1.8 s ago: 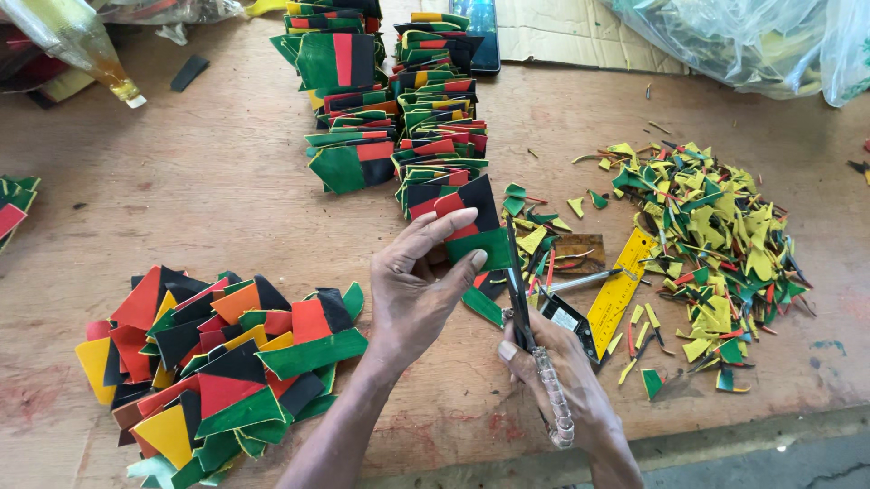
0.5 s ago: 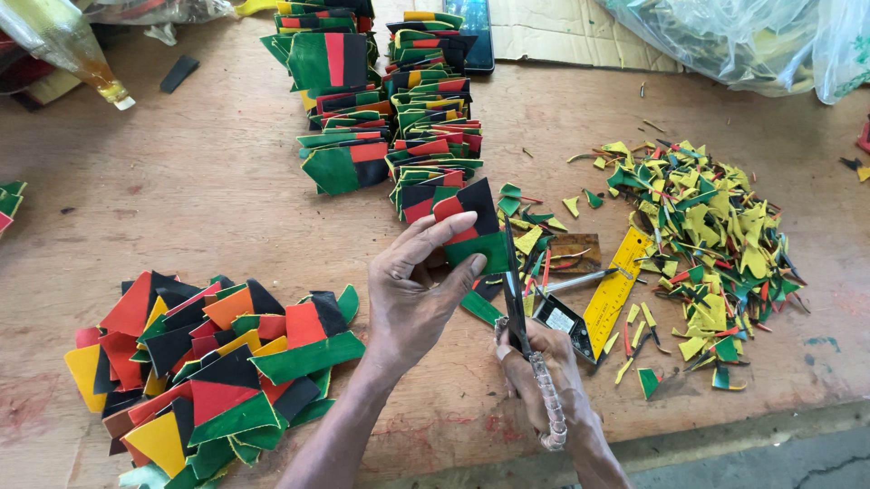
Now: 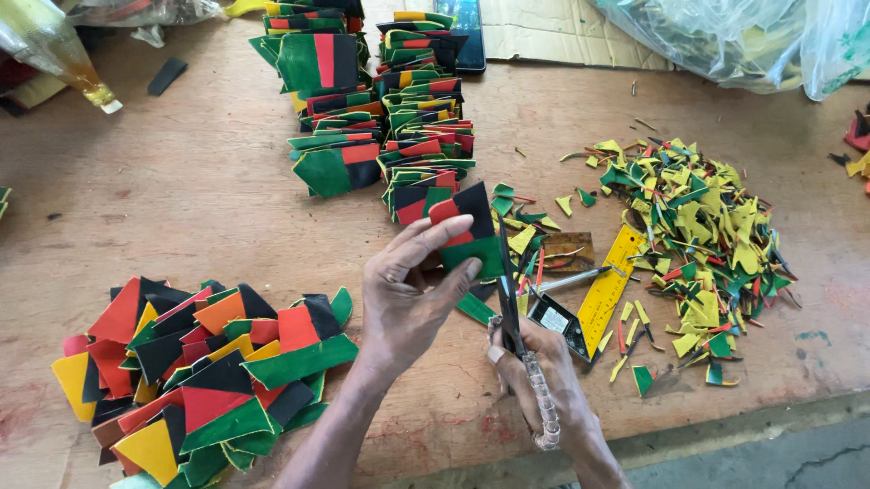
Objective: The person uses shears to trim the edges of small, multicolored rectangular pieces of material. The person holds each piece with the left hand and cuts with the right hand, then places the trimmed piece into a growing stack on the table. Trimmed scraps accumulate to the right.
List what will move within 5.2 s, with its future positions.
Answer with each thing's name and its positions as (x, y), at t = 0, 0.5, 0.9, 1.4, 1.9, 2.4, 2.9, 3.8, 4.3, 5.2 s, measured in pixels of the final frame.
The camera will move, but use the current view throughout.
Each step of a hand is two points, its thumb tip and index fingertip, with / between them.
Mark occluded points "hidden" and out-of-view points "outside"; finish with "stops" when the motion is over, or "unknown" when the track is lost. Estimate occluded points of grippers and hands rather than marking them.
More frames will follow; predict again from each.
shears with wrapped handles: (515, 330) (522, 326) (518, 330) (584, 327) (597, 335) (603, 334) (595, 325) (522, 340) stops
red, black and green patchwork piece: (466, 234) (477, 241) (477, 246) (426, 215) (410, 213) stops
red and black patchwork piece with green strip: (476, 303) (476, 303) (476, 303) (476, 303) (476, 303) (502, 293) (479, 245) stops
left hand: (478, 266)/(469, 218) (486, 278)/(482, 230) (483, 280)/(479, 233) (399, 248)/(431, 201) (479, 294)/(475, 248) (514, 294)/(508, 251) (479, 260)/(468, 230) (492, 273)/(484, 236) stops
right hand: (489, 348)/(497, 351) (500, 342)/(503, 353) (491, 342)/(498, 367) (556, 339)/(560, 353) (568, 351)/(565, 371) (573, 344)/(568, 357) (564, 339)/(559, 346) (497, 354)/(515, 359) (494, 352)/(506, 362) (500, 358)/(501, 360)

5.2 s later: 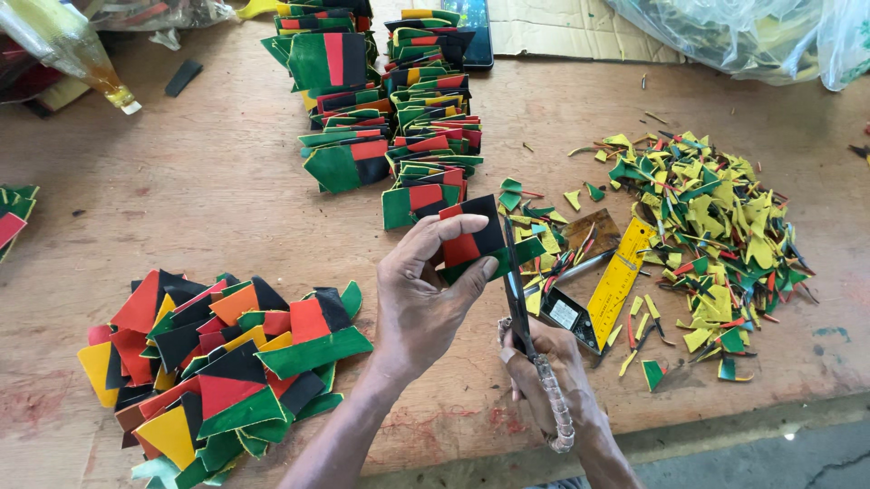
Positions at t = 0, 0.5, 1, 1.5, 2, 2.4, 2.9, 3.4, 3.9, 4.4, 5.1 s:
red and black patchwork piece with green strip: (474, 238) (446, 221) (461, 230) (477, 238) (473, 236) (476, 236) (475, 237) (482, 240) (484, 244) (488, 246) (499, 257)
left hand: (496, 266)/(483, 222) (463, 249)/(416, 192) (459, 249)/(426, 197) (490, 269)/(481, 225) (489, 267)/(476, 218) (490, 267)/(480, 218) (490, 269)/(480, 220) (497, 275)/(487, 223) (500, 278)/(492, 224) (501, 281)/(495, 229) (512, 290)/(509, 238)
right hand: (503, 349)/(504, 352) (512, 343)/(515, 361) (510, 364)/(528, 370) (504, 347)/(514, 354) stops

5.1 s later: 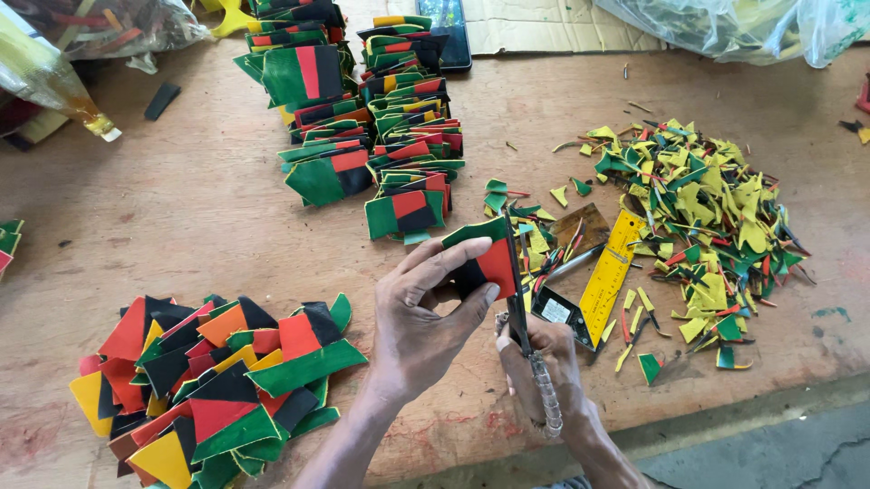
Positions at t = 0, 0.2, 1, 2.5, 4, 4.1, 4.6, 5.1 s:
shears with wrapped handles: (521, 322) (525, 318) (533, 328) (584, 330) (606, 329) (609, 328) (609, 324) (647, 298)
red and black patchwork piece with green strip: (480, 259) (487, 265) (478, 263) (395, 220) stops
ballpoint pen: (571, 264) (571, 264) (571, 264) (571, 264) (598, 248) (587, 204) (528, 231) (561, 238)
flat brown rectangular template: (578, 232) (578, 232) (578, 232) (578, 232) hidden hidden (491, 247) (482, 276)
left hand: (495, 292)/(487, 240) (499, 300)/(494, 246) (482, 284)/(482, 237) (531, 291)/(526, 244) (584, 254)/(571, 250) (589, 220)/(575, 215) (533, 199)/(516, 215) (546, 246)/(544, 228)
right hand: (501, 336)/(505, 354) (500, 333)/(505, 343) (509, 343)/(513, 359) (555, 348)/(555, 366) (572, 340)/(564, 350) (575, 341)/(565, 345) (577, 335)/(564, 341) (600, 312)/(621, 324)

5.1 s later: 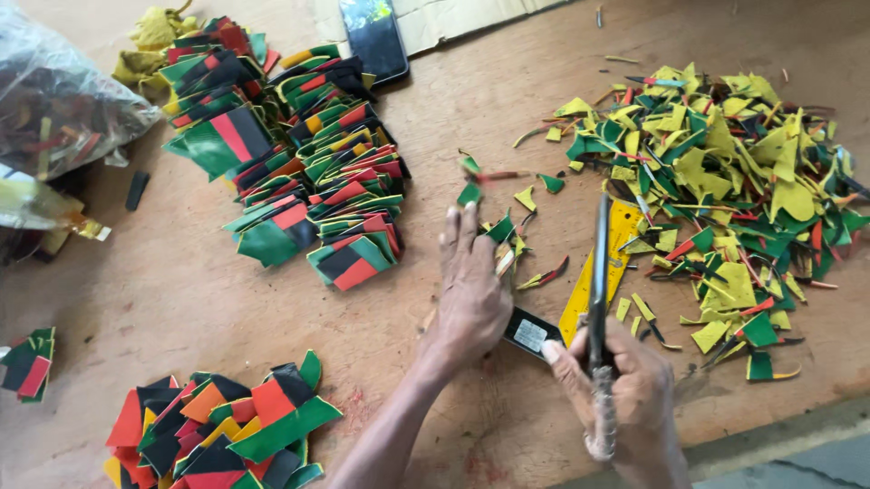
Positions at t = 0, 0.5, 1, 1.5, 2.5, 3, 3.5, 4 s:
shears with wrapped handles: (598, 333) (588, 327) (453, 369) (407, 391) (419, 377) stops
yellow try square with black handle: (587, 280) (587, 280) (603, 285) (618, 308) (578, 256) (610, 207) (649, 284) (579, 256)
ballpoint pen: (504, 262) (487, 256) (427, 312) (381, 329) (377, 327) (381, 332) (404, 352) (470, 364)
flat brown rectangular template: (435, 312) (475, 269) (402, 368) hidden hidden hidden hidden (432, 385)
small bunch of colored trimmings: (518, 244) (518, 244) (518, 244) (518, 244) (563, 243) hidden hidden hidden
left hand: (499, 268)/(494, 247) (507, 254)/(505, 264) (450, 322)/(442, 342) (407, 346)/(385, 357) (379, 337)/(375, 340) (384, 343)/(396, 318) (411, 365)/(414, 349) (450, 326)/(440, 306)
right hand: (551, 349)/(578, 361) (552, 355)/(588, 343) (530, 384)/(552, 342) (554, 408)/(549, 349) (601, 304)/(602, 290) (618, 240)/(622, 228) (696, 330)/(693, 312) (573, 360)/(555, 311)

